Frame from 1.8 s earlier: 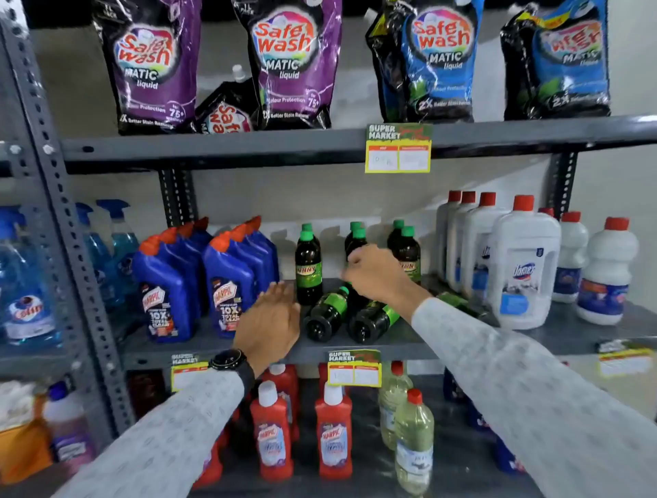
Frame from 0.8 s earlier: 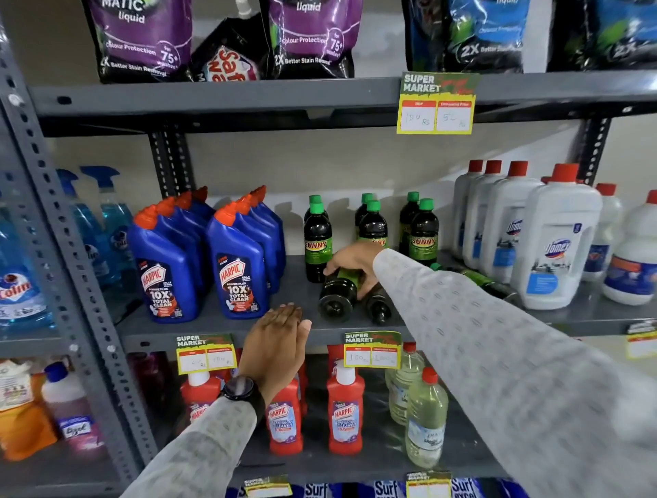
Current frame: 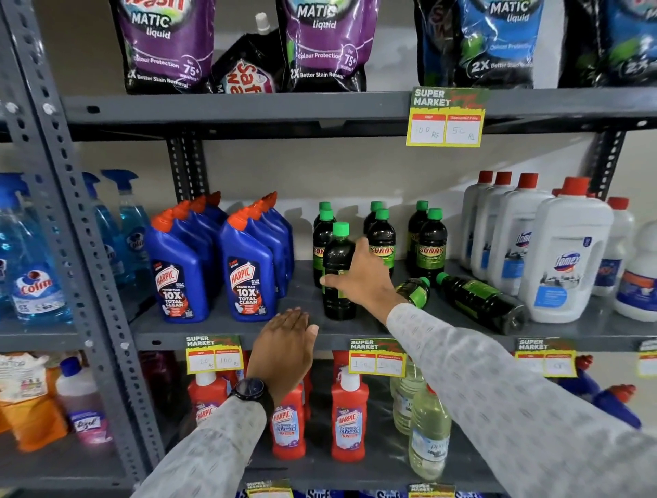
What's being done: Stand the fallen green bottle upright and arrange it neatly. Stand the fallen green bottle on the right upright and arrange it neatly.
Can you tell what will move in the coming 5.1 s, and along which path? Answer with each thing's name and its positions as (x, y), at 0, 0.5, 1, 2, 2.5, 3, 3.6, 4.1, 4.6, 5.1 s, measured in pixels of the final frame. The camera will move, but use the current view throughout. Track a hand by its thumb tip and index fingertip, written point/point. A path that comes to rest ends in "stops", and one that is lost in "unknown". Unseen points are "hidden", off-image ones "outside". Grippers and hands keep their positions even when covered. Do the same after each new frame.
dark Sunny bottle with green cap: (411, 295) (411, 295) (411, 295) (411, 295) (403, 304) (416, 251) (417, 274) (417, 273) (413, 273) (410, 271)
left hand: (313, 327)/(304, 315) (314, 326)/(305, 315) (315, 325)/(305, 315) (315, 322)/(305, 312) (317, 318)/(308, 310) stops
right hand: (321, 282)/(351, 251) (341, 255)/(340, 241) (345, 255)/(344, 242) (350, 242)/(366, 232) (388, 284)/(408, 290) (399, 242)/(425, 232) (398, 277)/(431, 245) (390, 301)/(413, 274) (392, 303)/(414, 273) (392, 304)/(420, 272)

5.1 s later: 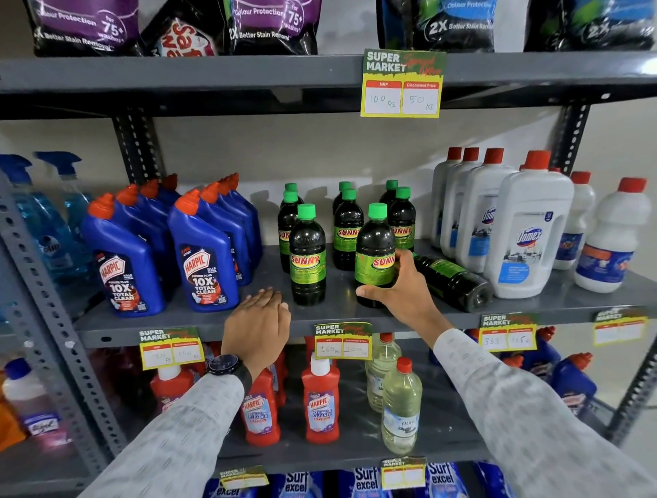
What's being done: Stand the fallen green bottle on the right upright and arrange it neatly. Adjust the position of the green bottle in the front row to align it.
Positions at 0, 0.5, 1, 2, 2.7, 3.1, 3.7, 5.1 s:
dark Sunny bottle with green cap: (307, 258) (307, 258) (307, 258) (307, 258) (307, 258) (307, 258) (311, 264) (288, 265)
dark Sunny bottle with green cap: (376, 257) (368, 256) (374, 263) (374, 263) (374, 263) (374, 263) (379, 267) (355, 263)
dark Sunny bottle with green cap: (452, 281) (452, 281) (446, 290) (445, 261) stops
left hand: (281, 307)/(275, 301) (276, 302)/(272, 309) (291, 305)/(281, 304) (291, 308)/(284, 302) (291, 304)/(283, 298) (291, 305)/(284, 301) (330, 303)/(300, 268) (283, 314)/(262, 291)
right hand: (357, 292)/(385, 258) (367, 263)/(394, 239) (422, 285)/(448, 271) (432, 291)/(453, 261) (422, 293)/(449, 261) (416, 292)/(455, 261) (376, 307)/(402, 273) (364, 310)/(389, 268)

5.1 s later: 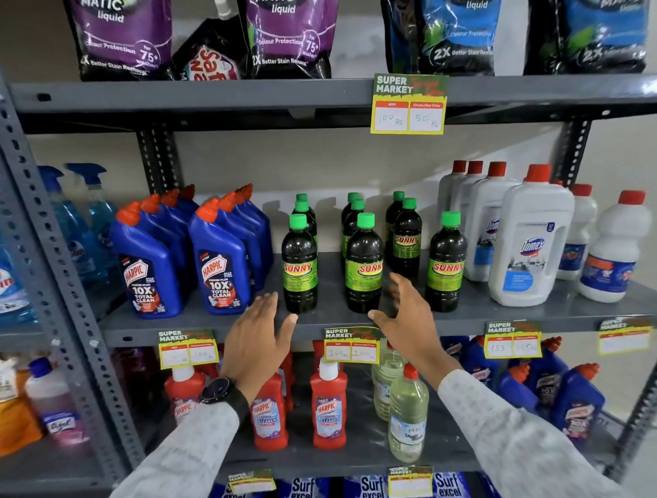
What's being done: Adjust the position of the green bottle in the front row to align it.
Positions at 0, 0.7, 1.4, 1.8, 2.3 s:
dark Sunny bottle with green cap: (447, 265) (436, 265) stops
left hand: (293, 314)/(273, 292) (286, 322)/(270, 319) (295, 321)/(278, 317) stops
right hand: (371, 313)/(395, 272) (425, 298)/(458, 265) (416, 298)/(443, 269) (413, 303)/(445, 274) (418, 301)/(445, 275)

